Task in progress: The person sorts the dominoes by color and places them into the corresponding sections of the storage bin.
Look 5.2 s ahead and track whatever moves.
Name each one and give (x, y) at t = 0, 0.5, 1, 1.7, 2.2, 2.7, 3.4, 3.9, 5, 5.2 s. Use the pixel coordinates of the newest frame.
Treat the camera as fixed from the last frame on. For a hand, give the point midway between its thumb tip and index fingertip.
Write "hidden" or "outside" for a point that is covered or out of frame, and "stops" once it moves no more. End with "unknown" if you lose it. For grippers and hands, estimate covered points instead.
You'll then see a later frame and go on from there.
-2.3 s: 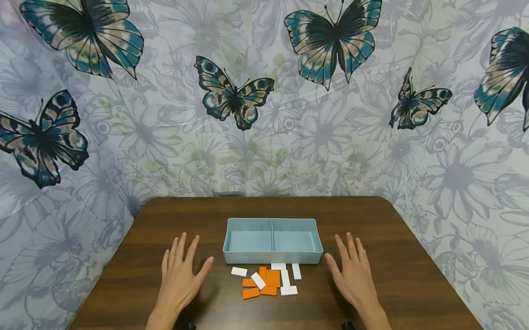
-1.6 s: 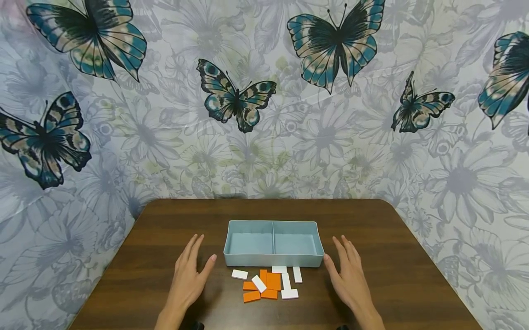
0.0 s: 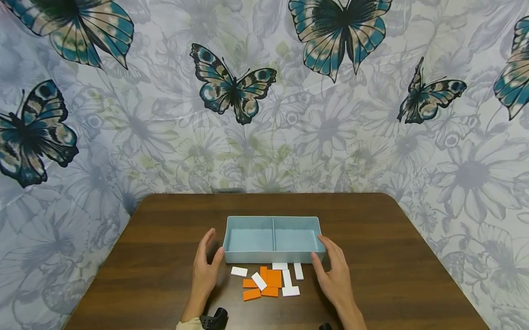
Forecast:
white domino: (259, 280) (259, 280) (259, 280) (259, 280) (259, 282) (258, 281) (258, 280) (258, 274) (260, 248) (259, 246)
left hand: (216, 240) (221, 234) (230, 235) unknown
right hand: (316, 248) (302, 254) (272, 274) (258, 282) (256, 284) (256, 284) (254, 285) (254, 280) (256, 254) (255, 251)

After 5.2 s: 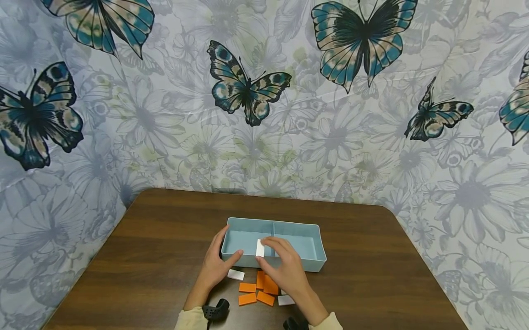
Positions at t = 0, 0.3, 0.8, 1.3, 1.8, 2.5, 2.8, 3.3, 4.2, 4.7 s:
white domino: (260, 248) (257, 244) (251, 239) (247, 236) (241, 233) (234, 237) (230, 238) stops
right hand: (257, 253) (254, 248) (249, 243) (244, 239) (238, 236) (231, 239) (228, 241) (225, 243) stops

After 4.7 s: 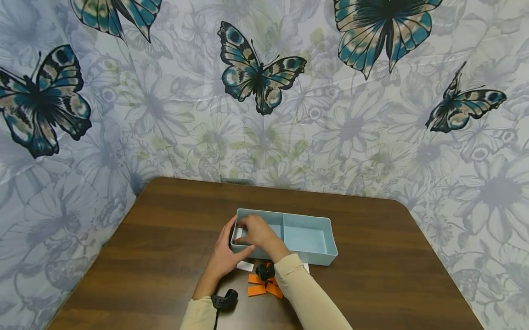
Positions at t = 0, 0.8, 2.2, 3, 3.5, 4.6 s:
orange domino: (255, 279) (255, 279) (255, 279) (255, 279) (256, 281) (259, 289)
right hand: (235, 238) (236, 229) (244, 248) (247, 268) (248, 270) (242, 274)

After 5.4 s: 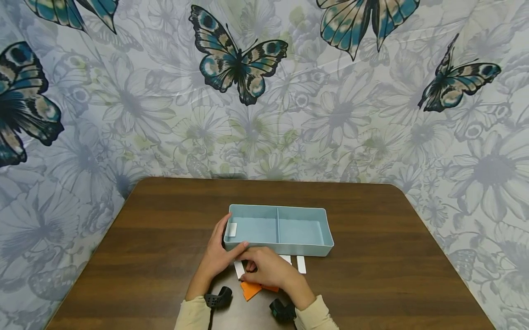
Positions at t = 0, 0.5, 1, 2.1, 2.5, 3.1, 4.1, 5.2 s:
white domino: (240, 270) (244, 268) (248, 264) (248, 240) (248, 232) (246, 228) (239, 228) (238, 229)
right hand: (236, 273) (241, 271) (246, 268) (246, 243) (246, 236) (243, 231) (237, 232) (236, 234)

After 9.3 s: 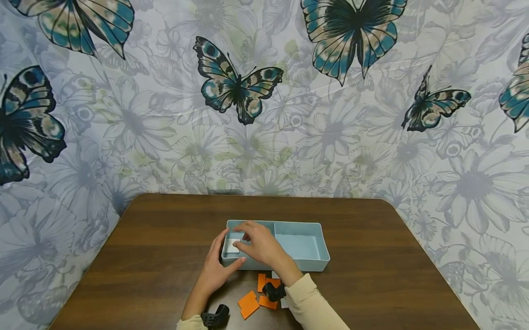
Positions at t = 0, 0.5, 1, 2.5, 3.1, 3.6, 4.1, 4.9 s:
right hand: (232, 239) (235, 242) (241, 244) (263, 259) (274, 267) (283, 275) (294, 277) (297, 281)

